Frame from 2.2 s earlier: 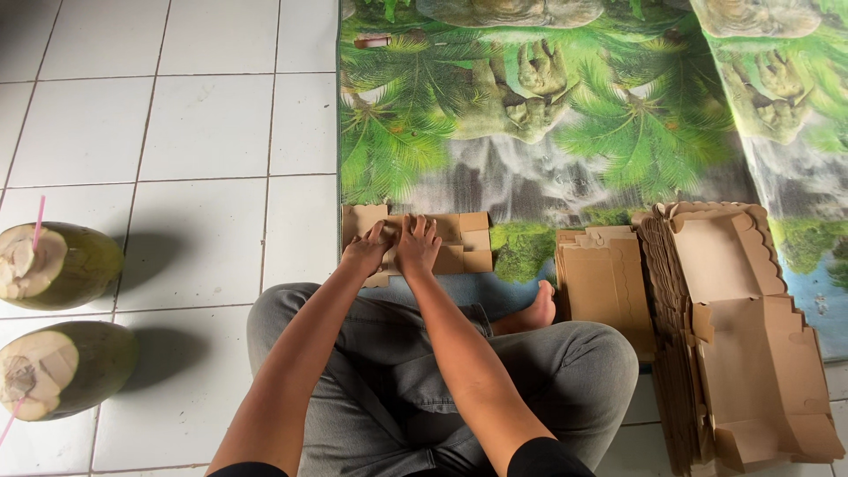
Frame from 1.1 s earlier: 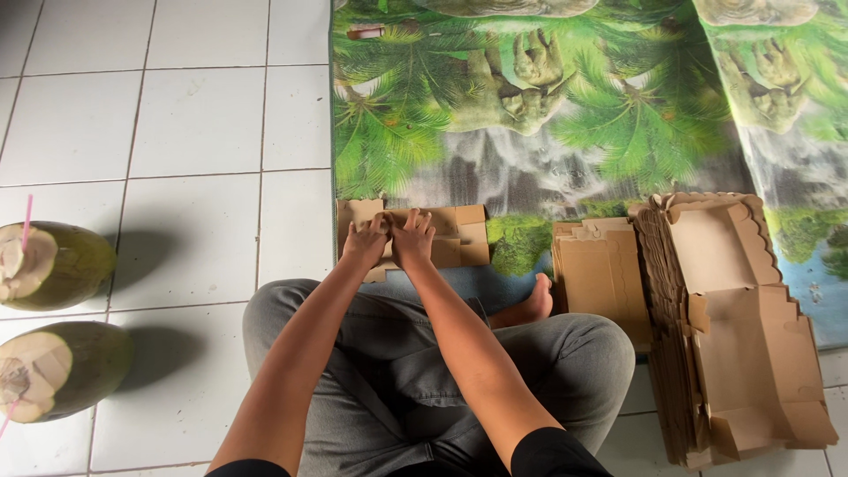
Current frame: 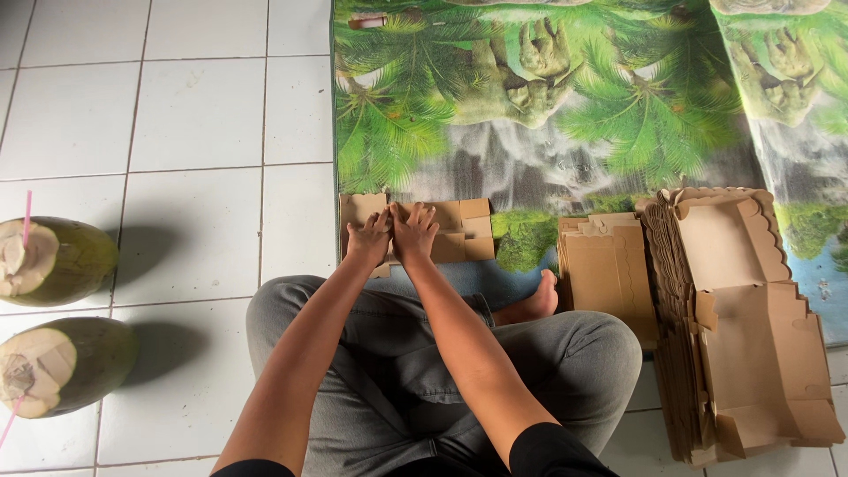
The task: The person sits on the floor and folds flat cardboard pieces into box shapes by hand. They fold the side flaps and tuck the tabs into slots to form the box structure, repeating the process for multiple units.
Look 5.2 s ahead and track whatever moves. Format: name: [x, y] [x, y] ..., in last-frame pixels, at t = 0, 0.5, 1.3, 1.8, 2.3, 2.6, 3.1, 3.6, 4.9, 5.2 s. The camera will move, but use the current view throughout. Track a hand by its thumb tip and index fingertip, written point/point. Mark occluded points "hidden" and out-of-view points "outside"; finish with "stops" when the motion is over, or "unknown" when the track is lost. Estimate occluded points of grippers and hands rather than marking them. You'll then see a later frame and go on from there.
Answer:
brown cardboard box blank with scalloped lid: [416, 231] [414, 231] [423, 227] [427, 203] [429, 200] [429, 200] [425, 197] [425, 191] [411, 192] [412, 191]
left hand: [378, 244]/[391, 232] [377, 244]/[391, 236] [418, 249]/[425, 220] [423, 258]/[441, 239] [399, 256]/[423, 235] [384, 246]/[409, 222] [380, 256]/[377, 221] [402, 239]/[385, 228] [447, 243]/[442, 219] [449, 243]/[443, 224]
right hand: [400, 239]/[395, 203] [404, 244]/[395, 211] [483, 223]/[475, 193] [484, 222]/[489, 225] [476, 227]/[483, 227] [474, 232]/[483, 219] [479, 235]/[469, 226] [446, 247]/[470, 228] [441, 232]/[454, 234] [449, 232]/[453, 232]

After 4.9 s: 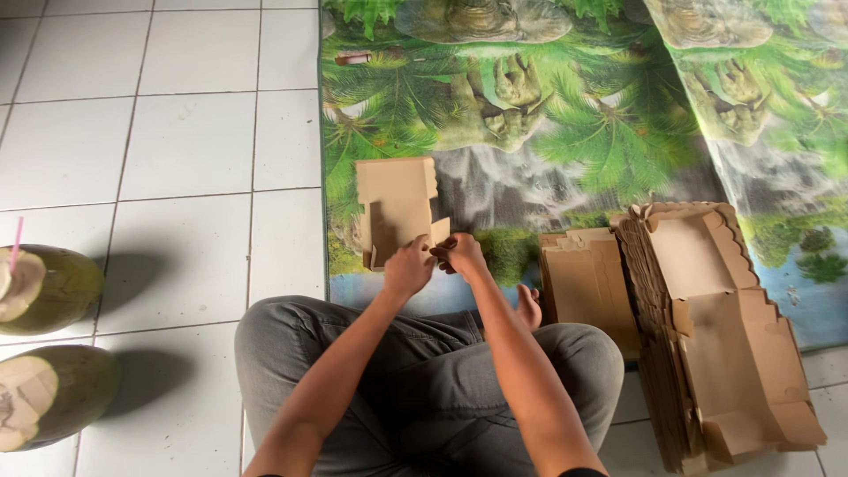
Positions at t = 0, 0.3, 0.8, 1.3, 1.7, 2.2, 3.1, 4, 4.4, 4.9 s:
left hand: [434, 259]/[428, 237] [436, 260]/[430, 242] [426, 249]/[423, 247] [425, 249]/[424, 248] [424, 250]/[423, 246] [423, 256]/[424, 247] [422, 260]/[426, 249] [424, 255]/[423, 251] [420, 257]/[427, 251] [406, 240]/[415, 232]
right hand: [428, 250]/[441, 251] [436, 250]/[440, 250] [434, 253]/[443, 249] [429, 254]/[435, 250] [428, 254]/[435, 249] [429, 255]/[434, 251] [432, 258]/[428, 252] [424, 252]/[424, 252] [426, 251]/[424, 253] [446, 248]/[457, 246]

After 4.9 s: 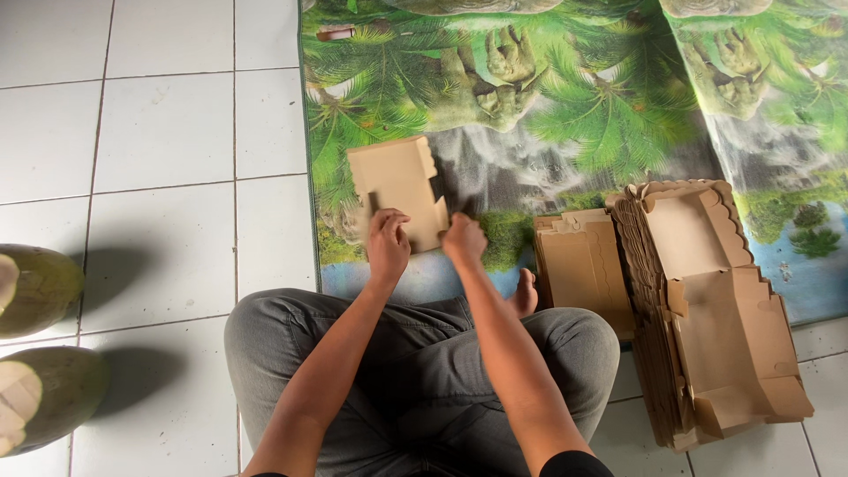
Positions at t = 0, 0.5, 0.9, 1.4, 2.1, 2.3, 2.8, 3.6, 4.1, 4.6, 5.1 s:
brown cardboard box blank with scalloped lid: [399, 195] [414, 195] [418, 191] stops
left hand: [398, 228]/[407, 221] [397, 250]/[393, 248] [401, 240]/[398, 240] [407, 240]/[397, 236] [404, 243]/[396, 234] [407, 241]/[402, 232] [408, 242]/[407, 235] [408, 243]/[407, 238] [412, 230]/[407, 240] stops
right hand: [440, 234]/[451, 232] [403, 245]/[410, 233] [403, 243]/[404, 234] [407, 242]/[404, 234] [413, 244]/[404, 234] [413, 245]/[405, 233] [411, 246]/[404, 234] [418, 247]/[408, 233] [410, 245]/[404, 235] stops

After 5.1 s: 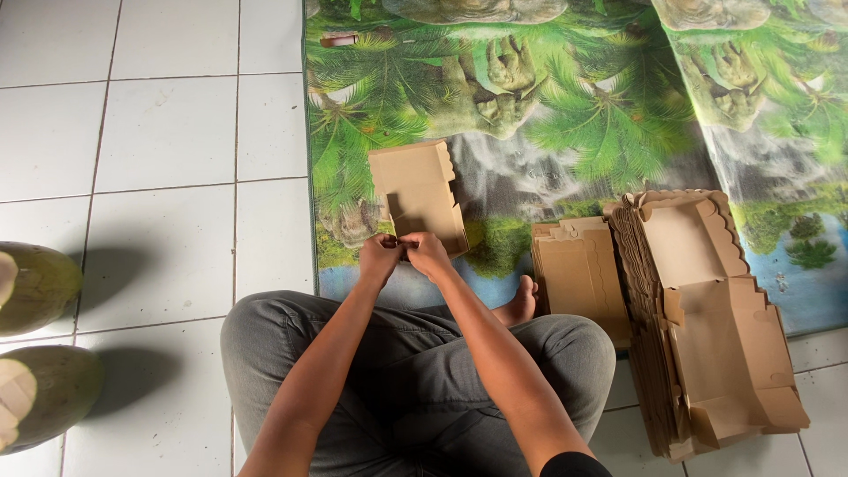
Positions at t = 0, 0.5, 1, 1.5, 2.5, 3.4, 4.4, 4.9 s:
brown cardboard box blank with scalloped lid: [419, 200] [419, 200] [419, 200] [420, 200] [413, 218] [399, 237] [382, 239] [380, 237]
left hand: [410, 242]/[398, 244] [400, 238]/[395, 241] [405, 242]/[401, 243] [396, 252]/[390, 253] [386, 241]/[373, 217] [379, 224]/[373, 212] [412, 241]/[411, 242] [413, 238]/[410, 239]
right hand: [410, 248]/[399, 240] [409, 250]/[398, 238] [411, 249]/[401, 238] [461, 239]/[473, 218] [449, 238]/[451, 216] [426, 227]/[425, 230] [425, 245]/[428, 237] [416, 242]/[420, 237]

